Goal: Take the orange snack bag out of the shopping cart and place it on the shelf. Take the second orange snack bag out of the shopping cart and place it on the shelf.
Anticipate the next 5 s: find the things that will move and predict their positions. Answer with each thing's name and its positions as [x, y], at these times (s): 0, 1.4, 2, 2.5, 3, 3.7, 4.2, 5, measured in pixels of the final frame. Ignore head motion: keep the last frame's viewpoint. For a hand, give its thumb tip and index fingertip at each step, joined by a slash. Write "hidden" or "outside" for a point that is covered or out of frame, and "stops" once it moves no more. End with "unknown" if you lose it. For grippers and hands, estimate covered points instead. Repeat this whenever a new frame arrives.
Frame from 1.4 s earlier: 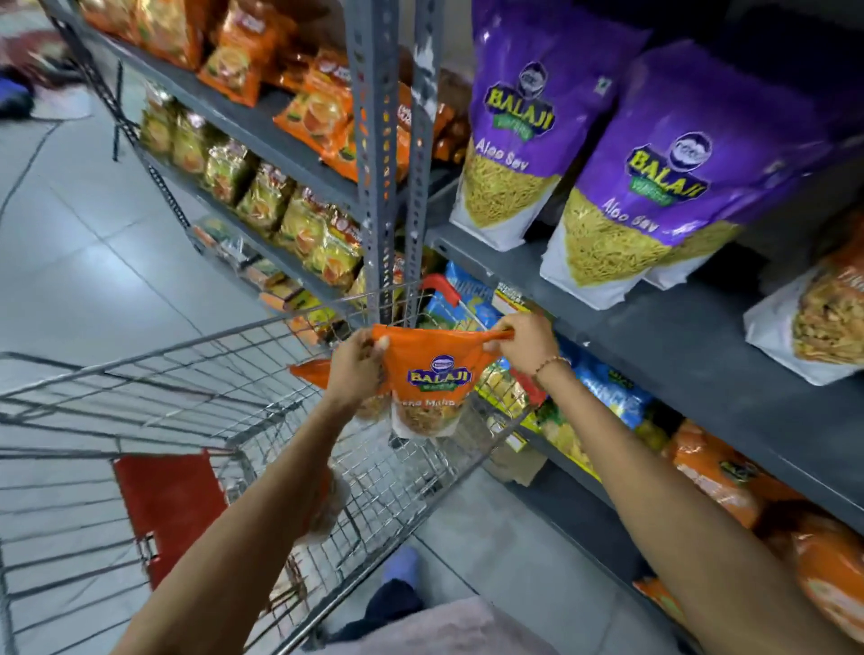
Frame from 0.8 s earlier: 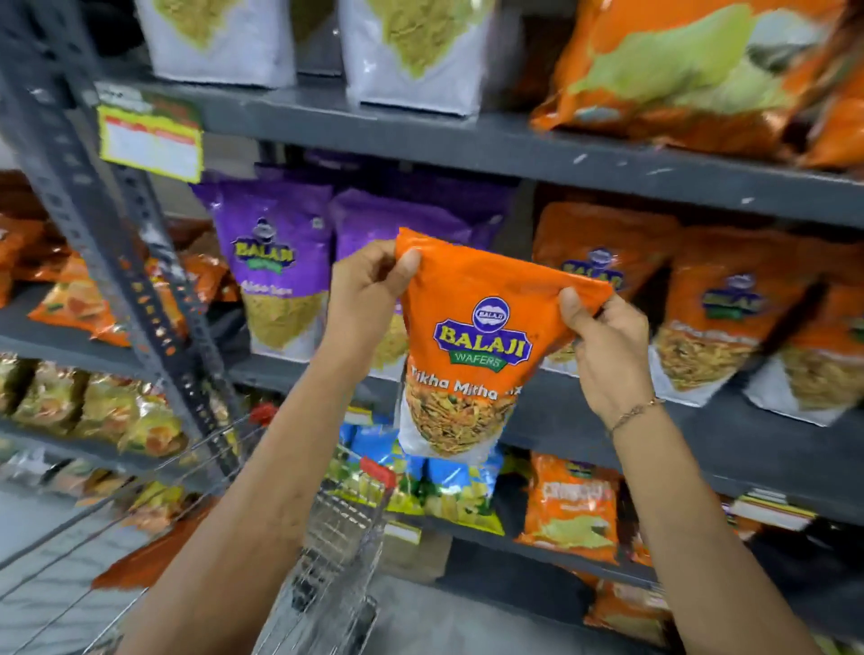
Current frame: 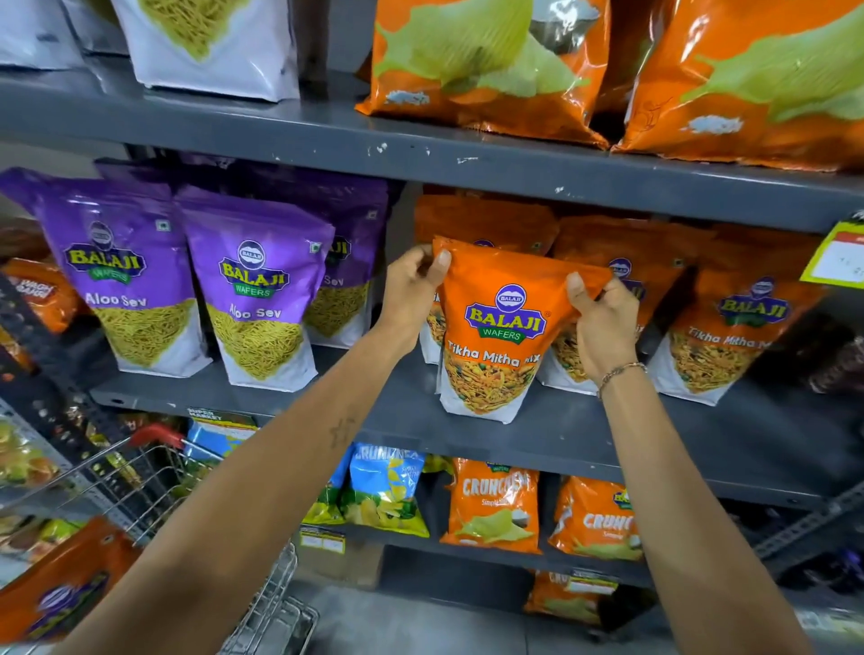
orange Balaji Tikha Mitha Mix bag: [62, 589] [97, 600] [185, 441] [540, 412] [691, 368] [675, 342] stops
left hand: [447, 253]/[448, 254] outside [33, 373]/[41, 376] [477, 313]/[478, 320] [649, 287]/[645, 283] [588, 370]/[579, 367] [97, 626]/[110, 632] outside
right hand: [566, 269]/[567, 275] [97, 539]/[97, 542] [229, 390]/[224, 396] [653, 351]/[641, 350] [802, 305]/[784, 294] [661, 384]/[662, 387] [251, 531]/[255, 525] [24, 644]/[26, 645]

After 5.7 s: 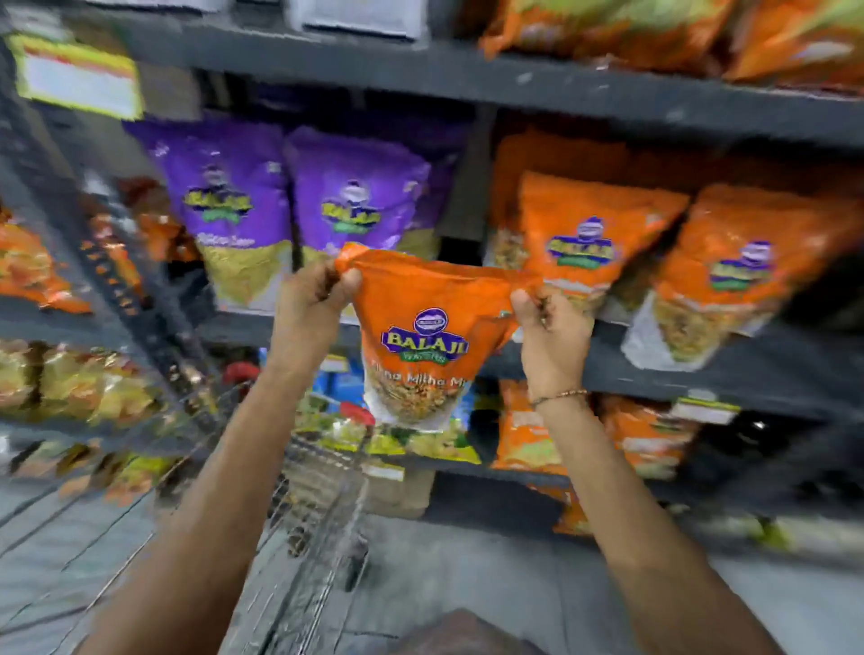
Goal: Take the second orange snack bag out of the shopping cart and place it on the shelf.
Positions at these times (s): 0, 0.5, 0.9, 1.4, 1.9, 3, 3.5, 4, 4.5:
orange Balaji Tikha Mitha Mix bag: [583, 251] [583, 251] [583, 251] [583, 251] [583, 251] [544, 255] stops
orange Balaji Tikha Mitha Mix bag: [729, 280] [729, 280] [729, 280] [729, 280] [729, 280] [729, 280] [729, 280] [709, 277] [681, 281]
orange Balaji Tikha Mitha Mix bag: [424, 340] [726, 383] [861, 336] [842, 300] stops
left hand: [358, 267]/[356, 284] [703, 292]/[676, 302] outside/[855, 270] outside [764, 302]/[757, 298] [518, 330]/[493, 304] [624, 346]/[612, 334] [664, 347]/[622, 322] [664, 348]/[627, 327]
right hand: [517, 289]/[521, 310] outside outside outside outside [537, 333]/[551, 299] [694, 363]/[714, 365] [695, 354]/[706, 329] [745, 380]/[736, 373]

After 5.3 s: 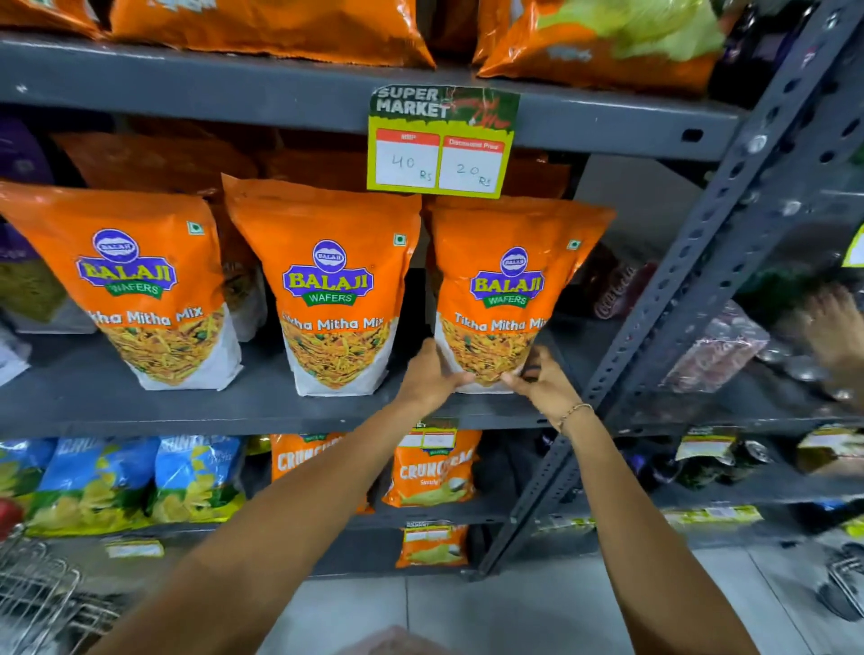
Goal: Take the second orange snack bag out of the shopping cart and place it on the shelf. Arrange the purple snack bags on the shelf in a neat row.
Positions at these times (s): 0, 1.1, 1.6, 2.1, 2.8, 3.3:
orange Balaji Tikha Mitha Mix bag: [504, 292] [492, 311] [492, 311] hidden hidden hidden
purple Balaji Aloo Sev bag: [8, 354] [8, 354] [8, 354] outside outside outside
left hand: [477, 372]/[444, 355] [352, 373]/[357, 379] outside outside outside outside
right hand: [501, 374]/[515, 349] [426, 392]/[423, 396] [40, 405]/[63, 365] outside outside outside

